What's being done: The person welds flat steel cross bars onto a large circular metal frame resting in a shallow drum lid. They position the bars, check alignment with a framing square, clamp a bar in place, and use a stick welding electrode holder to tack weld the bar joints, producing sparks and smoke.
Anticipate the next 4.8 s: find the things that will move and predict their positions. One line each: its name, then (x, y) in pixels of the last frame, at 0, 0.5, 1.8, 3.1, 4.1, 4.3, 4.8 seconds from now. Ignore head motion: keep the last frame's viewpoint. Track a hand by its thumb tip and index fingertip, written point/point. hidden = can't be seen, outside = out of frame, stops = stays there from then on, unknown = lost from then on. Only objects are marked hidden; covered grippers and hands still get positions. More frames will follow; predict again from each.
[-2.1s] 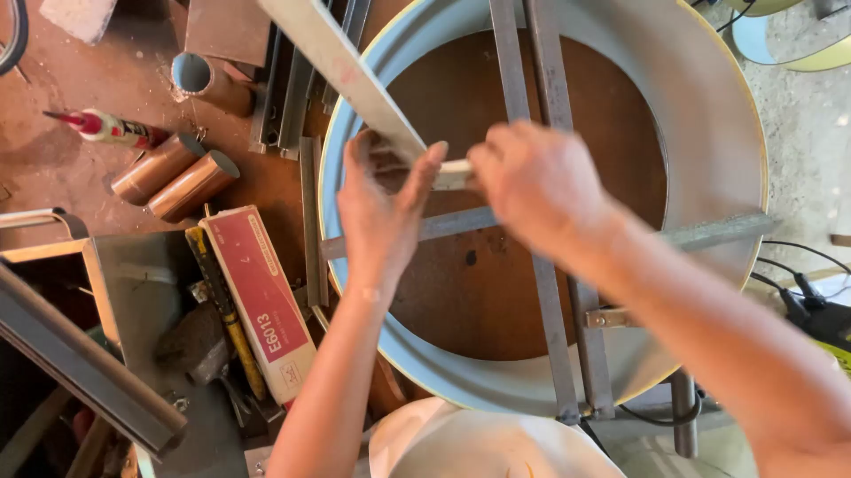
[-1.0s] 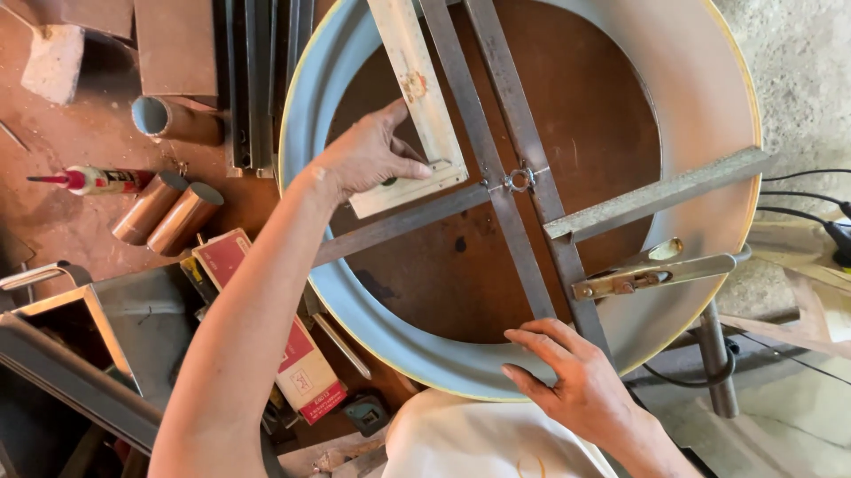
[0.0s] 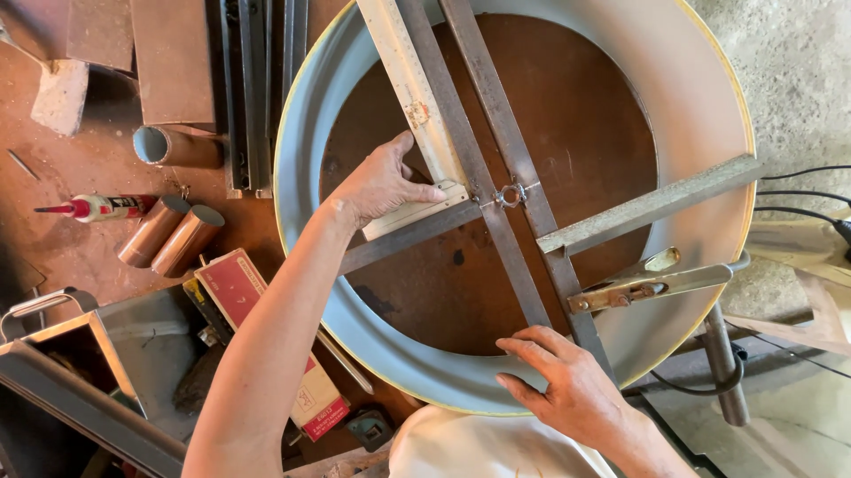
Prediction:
metal try square: (420, 116) (416, 114) (336, 137) (258, 286) stops
welding electrode holder: hidden hidden hidden (713, 332) (753, 313) (816, 372) (583, 374)
left hand: (445, 199)/(434, 134) (440, 198)/(431, 137) (358, 229)/(340, 165) (349, 237)/(316, 214) (346, 235)/(317, 217) (348, 232)/(317, 211) (351, 235)/(321, 218)
right hand: (504, 380)/(502, 343) (508, 379)/(506, 341) (514, 391)/(511, 352) (724, 307)/(729, 321) (762, 323)/(751, 324) (792, 380)/(787, 376) (573, 440)/(587, 426)

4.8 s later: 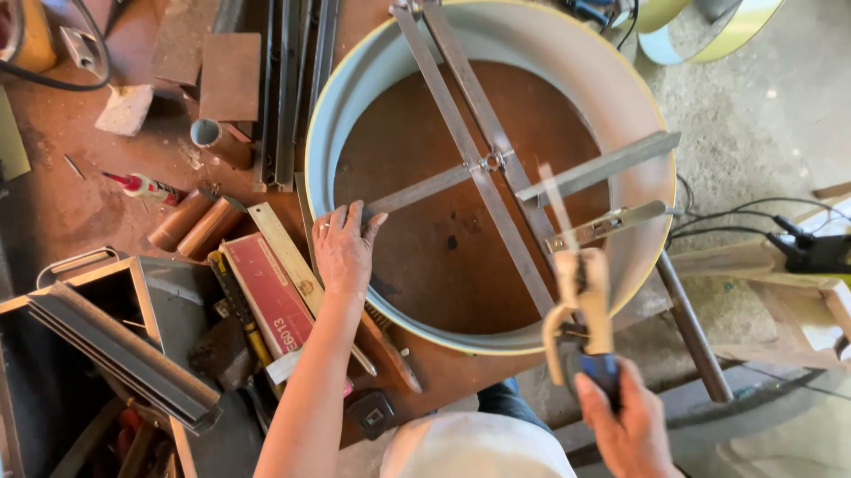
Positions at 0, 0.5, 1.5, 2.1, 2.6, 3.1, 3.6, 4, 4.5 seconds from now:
welding electrode holder: (588, 319) (534, 297) (534, 282) (551, 282) (556, 281) (560, 283) (566, 290) (562, 294) (476, 319)
left hand: (381, 215)/(358, 202) (382, 217)/(359, 205) (381, 219)/(355, 204) (381, 214)/(357, 204) (384, 212)/(360, 202) (385, 211)/(360, 202) (384, 210)/(359, 202) (386, 206)/(358, 197) (411, 202)/(382, 181)
right hand: (589, 380)/(599, 369) (541, 351)/(554, 367) (542, 338)/(541, 339) (557, 340)/(559, 355) (559, 339)/(564, 358) (565, 341)/(567, 359) (571, 350)/(573, 362) (572, 359)/(577, 375) (505, 369)/(508, 354)

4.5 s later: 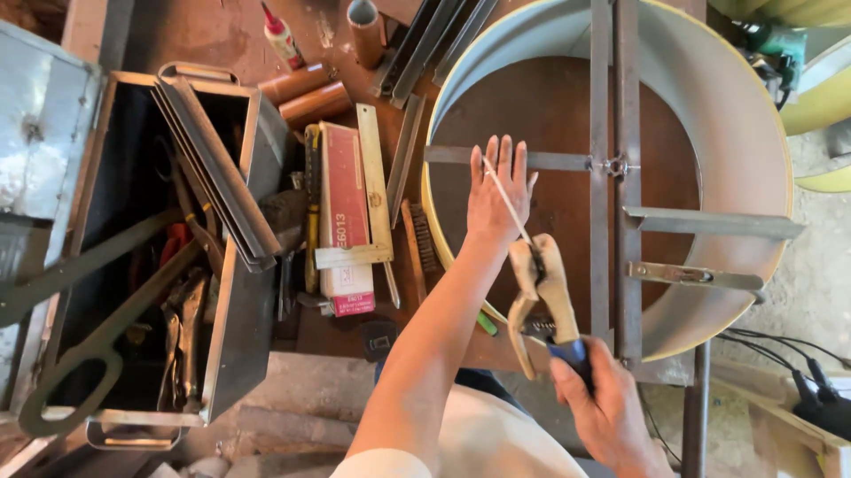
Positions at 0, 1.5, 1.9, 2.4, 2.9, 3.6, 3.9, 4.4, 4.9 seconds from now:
welding electrode holder: (552, 308) (500, 273) (510, 273) (503, 267) (501, 269) (516, 271) (560, 281) (827, 423) (781, 431)
left hand: (533, 174)/(519, 141) (533, 162)/(514, 131) (534, 161)/(516, 128) (530, 159)/(513, 126) (524, 159)/(511, 127) (531, 161)/(515, 127) (531, 169)/(519, 134) (519, 184)/(510, 148) (517, 182)/(521, 145)
right hand: (560, 364)/(563, 354) (523, 308)/(535, 292) (531, 308)/(542, 287) (526, 305)/(541, 289) (522, 305)/(533, 293) (532, 310)/(543, 299) (567, 332)/(580, 320) (791, 470)/(758, 440) (755, 423)/(751, 426)

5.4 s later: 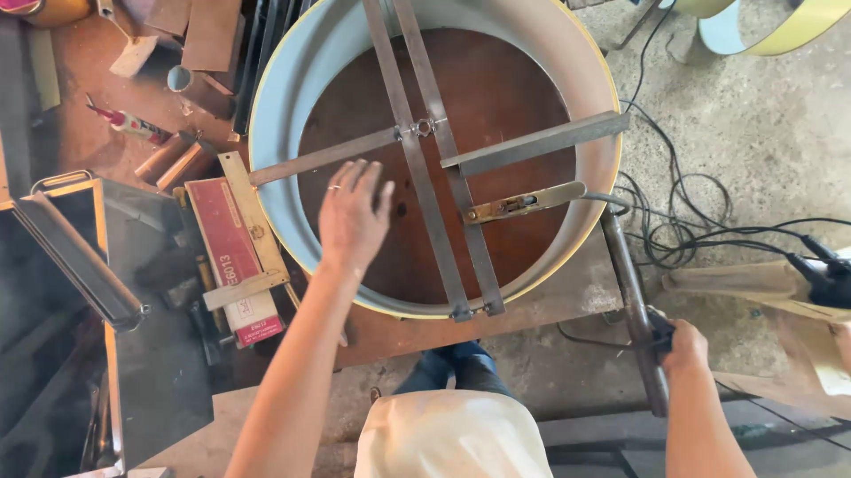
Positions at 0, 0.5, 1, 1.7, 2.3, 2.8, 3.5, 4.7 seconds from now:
metal try square: (255, 226) (255, 226) (255, 226) (255, 226) (255, 226) (255, 226) (255, 226) (226, 262)
steel angle bar: (536, 142) (536, 142) (536, 142) (513, 145) (506, 129) stops
left hand: (386, 184)/(373, 162) (551, 219)/(542, 197) (434, 263)/(414, 250) (271, 336)/(262, 337) (293, 346)/(285, 347) (299, 344)/(288, 346) (299, 351)/(292, 353) (248, 330)/(239, 316)
right hand: (674, 316)/(668, 314) (648, 319)/(644, 323) (689, 256)/(701, 255) (506, 162)/(497, 132) (485, 142)/(483, 129) (493, 142)/(482, 128) (494, 141)/(480, 124) (490, 135)/(486, 122)

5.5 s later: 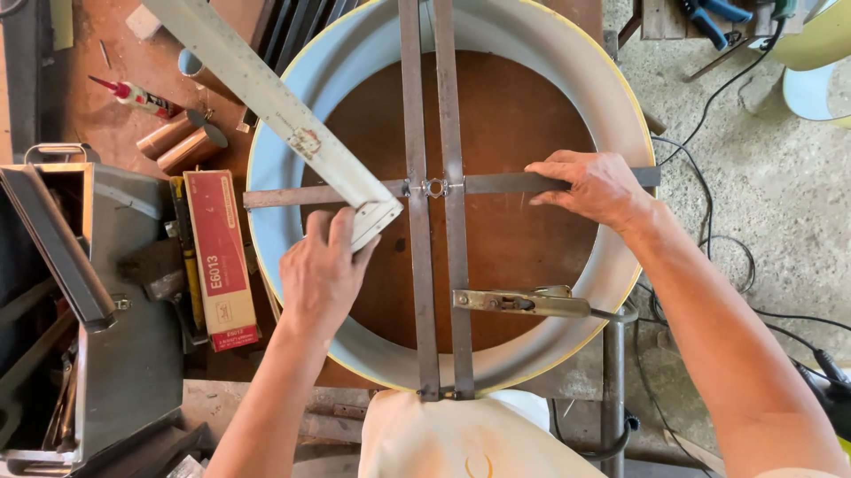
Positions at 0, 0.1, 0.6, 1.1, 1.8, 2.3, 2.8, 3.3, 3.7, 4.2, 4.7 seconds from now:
metal try square: (306, 141) (313, 129) (429, 124) (437, 158) (437, 162) (439, 158) (451, 130) (474, 114) (483, 114) (497, 89) (486, 97)
steel angle bar: (562, 181) (564, 182) (565, 181) (559, 181) (558, 179) (562, 182) (628, 180) (554, 185) stops
left hand: (374, 240)/(347, 212) (389, 229)/(353, 203) (457, 233)/(438, 192) (443, 256)/(431, 218) (525, 180)/(528, 185) (530, 180)/(525, 183) (504, 184)/(513, 170) (523, 184)/(525, 178) stops
right hand: (537, 203)/(530, 169) (538, 202)/(530, 171) (546, 194)/(539, 174) (547, 192)/(540, 172) (547, 192)/(545, 173) (411, 282)/(415, 232) (480, 202)/(480, 160) (533, 184)/(525, 151) (544, 161)/(542, 153) (555, 149)/(555, 139) (534, 157)/(538, 152)

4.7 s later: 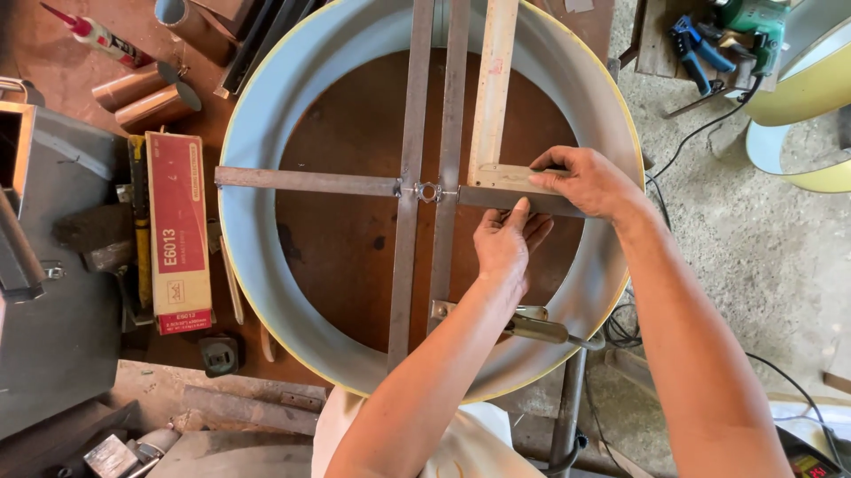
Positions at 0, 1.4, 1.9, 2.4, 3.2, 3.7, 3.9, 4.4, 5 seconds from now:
metal try square: (489, 106) (476, 101) (473, 100) (475, 100) (474, 100) (500, 81) (502, 70) (438, 41) (429, 41)
right hand: (533, 180)/(536, 174) (523, 173)/(522, 168) (522, 173)/(522, 167) (522, 175)/(522, 168) (521, 176)/(518, 167) (550, 162)/(545, 153) (552, 147)/(547, 138) (479, 94)/(479, 88) (612, 114)/(617, 99)

